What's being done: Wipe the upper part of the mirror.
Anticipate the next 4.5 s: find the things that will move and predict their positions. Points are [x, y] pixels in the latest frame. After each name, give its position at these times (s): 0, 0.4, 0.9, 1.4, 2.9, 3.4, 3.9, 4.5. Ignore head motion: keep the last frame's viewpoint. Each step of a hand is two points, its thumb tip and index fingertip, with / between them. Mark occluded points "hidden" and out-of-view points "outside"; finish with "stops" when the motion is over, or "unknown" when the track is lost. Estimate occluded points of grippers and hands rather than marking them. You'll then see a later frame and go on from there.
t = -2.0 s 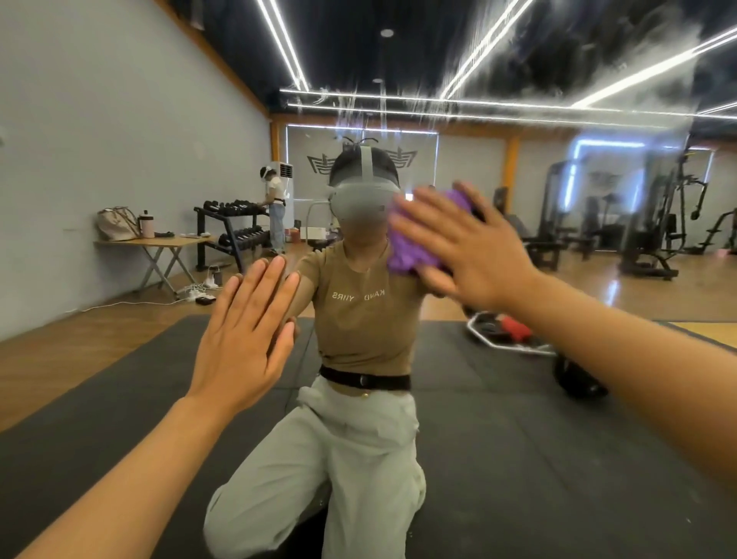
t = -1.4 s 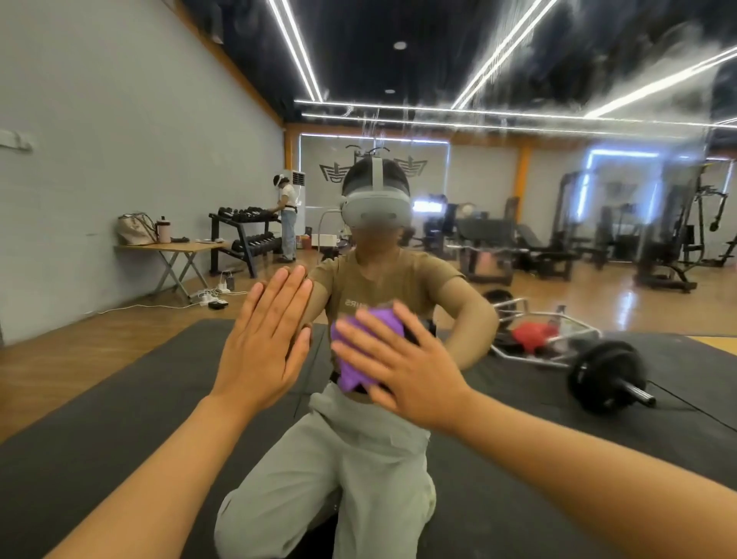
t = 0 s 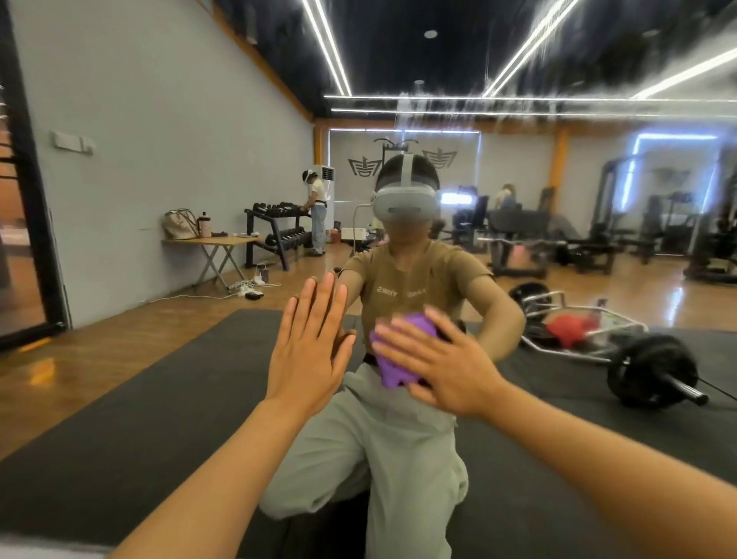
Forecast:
purple cleaning cloth: [404, 349] [456, 192] [381, 434] [465, 236] [461, 330] [458, 398] [520, 273] [537, 336]
left hand: [349, 332]/[335, 283] [355, 332]/[336, 285] [338, 344]/[329, 302] [345, 347]/[331, 303] [392, 345]/[347, 309] [384, 346]/[347, 315] [383, 345]/[340, 318] [377, 348]/[339, 319]
right hand: [402, 374]/[376, 334] [426, 212]/[452, 157] [381, 455]/[358, 420] [443, 254]/[455, 206] [448, 349]/[444, 306] [452, 412]/[437, 377] [498, 291]/[522, 245] [513, 352]/[538, 308]

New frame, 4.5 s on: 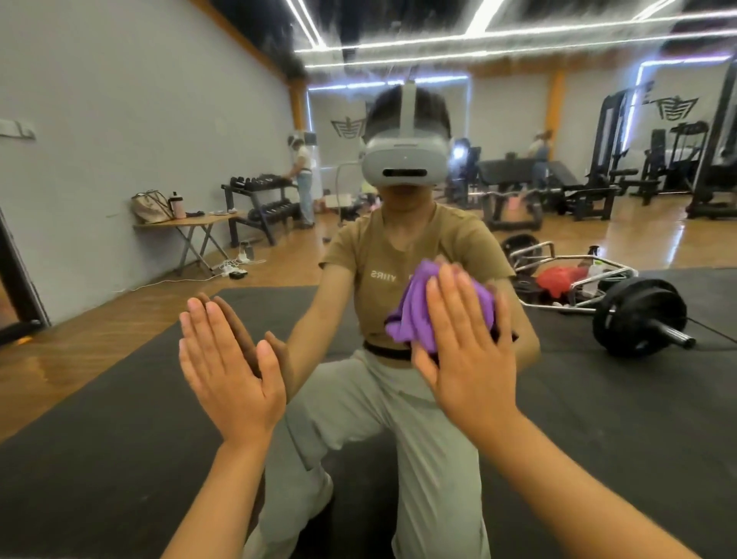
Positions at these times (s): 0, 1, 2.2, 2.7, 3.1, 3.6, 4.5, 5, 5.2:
purple cleaning cloth: [440, 307] [477, 316] [501, 199] [482, 385] [596, 194] [558, 425] [538, 298] [549, 295] [555, 278]
left hand: [252, 337]/[199, 306] [256, 339]/[200, 306] [259, 338]/[201, 302] [265, 340]/[219, 303] [304, 339]/[223, 303] [324, 353]/[251, 313] [319, 352]/[262, 318] stops
right hand: [416, 328]/[436, 272] [449, 341]/[456, 280] [475, 227]/[487, 158] [479, 408]/[453, 363] [570, 219]/[596, 144] [538, 439]/[531, 388] [508, 328]/[515, 264] [518, 318]/[527, 258] [524, 300]/[553, 240]

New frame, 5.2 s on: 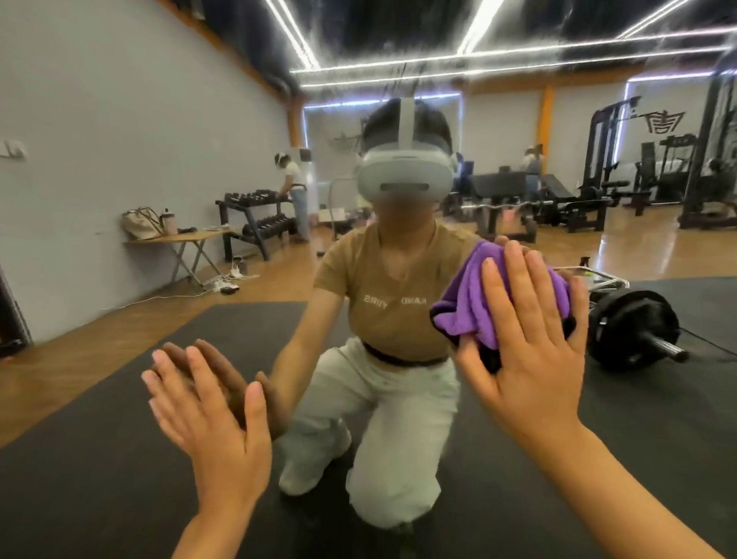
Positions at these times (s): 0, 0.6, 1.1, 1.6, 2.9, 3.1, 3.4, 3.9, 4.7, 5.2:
purple cleaning cloth: [499, 297] [494, 474] [507, 440] [514, 510] [466, 410] [451, 456] outside [440, 480] outside [408, 466]
left hand: [246, 378]/[185, 341] [272, 420]/[230, 380] [273, 427]/[228, 382] [272, 424]/[228, 383] [271, 425]/[226, 386] [271, 426]/[227, 387] [272, 425]/[227, 385] [272, 427]/[229, 386] [277, 428]/[229, 388] [278, 429]/[232, 390]
right hand: [470, 321]/[494, 256] [468, 484]/[476, 434] [480, 451]/[512, 403] [483, 520]/[506, 467] [448, 427]/[452, 377] [429, 474]/[430, 427] outside [437, 492]/[410, 454] outside [388, 482]/[391, 439]

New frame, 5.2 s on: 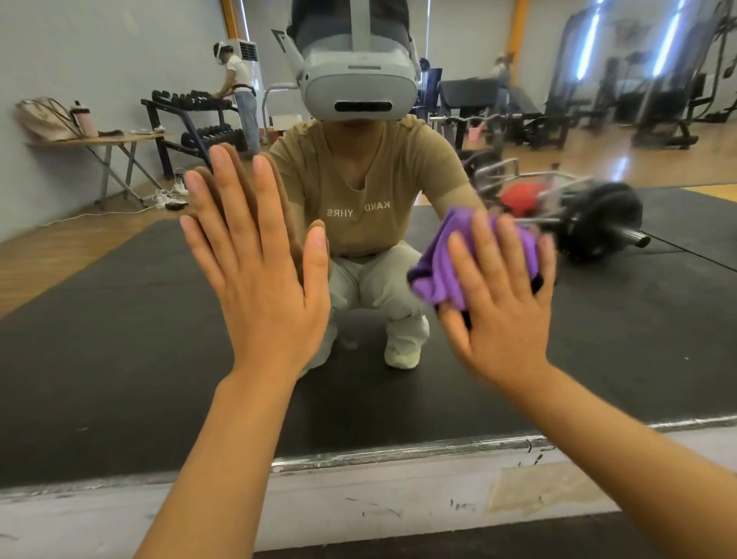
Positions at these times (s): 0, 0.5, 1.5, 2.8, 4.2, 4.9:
purple cleaning cloth: [473, 260] [432, 425] [420, 415] [409, 271] [363, 426] [334, 345]
left hand: [308, 222]/[242, 161] [307, 219]/[242, 163] [308, 220]/[243, 160] [309, 227]/[240, 160] [290, 257]/[246, 179] [265, 271]/[223, 196]
right hand: [443, 288]/[455, 229] [438, 443]/[403, 413] [408, 431]/[402, 386] [381, 287]/[425, 235] [336, 440]/[354, 395] [297, 362]/[329, 313]

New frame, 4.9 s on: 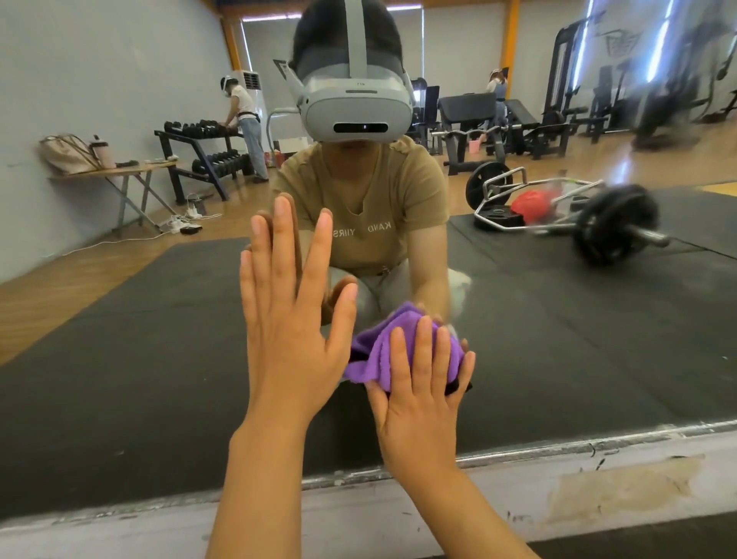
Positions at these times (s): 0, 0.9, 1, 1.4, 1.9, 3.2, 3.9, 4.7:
purple cleaning cloth: [407, 350] [393, 257] [396, 262] [381, 441] [401, 252] [386, 405] [367, 211] [310, 345]
left hand: [344, 279]/[311, 208] [291, 288]/[257, 229] [292, 289]/[259, 230] [293, 287]/[259, 226] [294, 282]/[251, 223] [296, 282]/[256, 223] [281, 307]/[239, 247] [208, 319]/[164, 268]
right hand: [368, 369]/[402, 319] [357, 283]/[392, 220] [359, 288]/[396, 229] [367, 461]/[358, 416] [377, 279]/[404, 215] [358, 428]/[365, 379] [332, 244]/[350, 164] [304, 372]/[263, 329]

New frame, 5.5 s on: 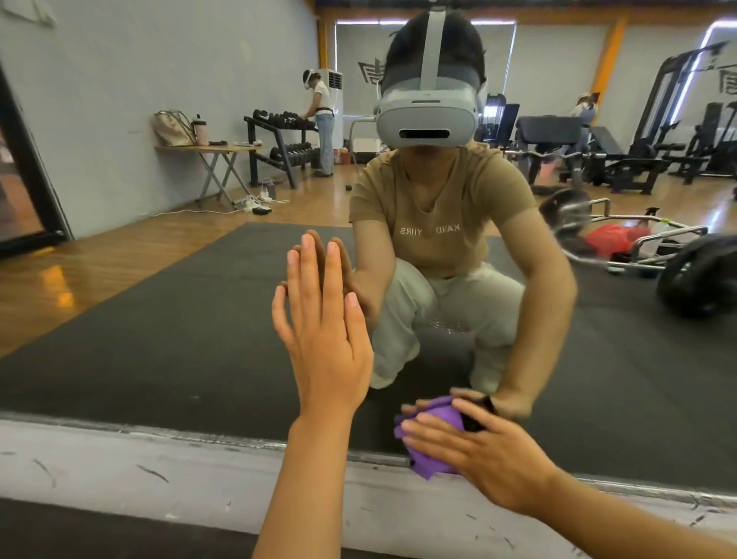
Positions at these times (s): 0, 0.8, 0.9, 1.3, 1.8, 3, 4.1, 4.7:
purple cleaning cloth: [435, 436] [447, 451] [457, 417] [468, 367] [494, 293] [411, 266] [358, 348] [391, 256]
left hand: [343, 293]/[323, 243] [348, 289]/[320, 241] [348, 289]/[320, 242] [349, 287]/[319, 243] [351, 287]/[321, 241] [319, 296]/[293, 249] [301, 307]/[297, 253] [301, 311]/[293, 254]
right hand: [453, 453]/[407, 421] [464, 474]/[422, 440] [469, 439]/[427, 405] [470, 391]/[440, 348] [477, 306]/[483, 248] [391, 290]/[385, 238] [353, 376]/[324, 329] [380, 282]/[367, 221]

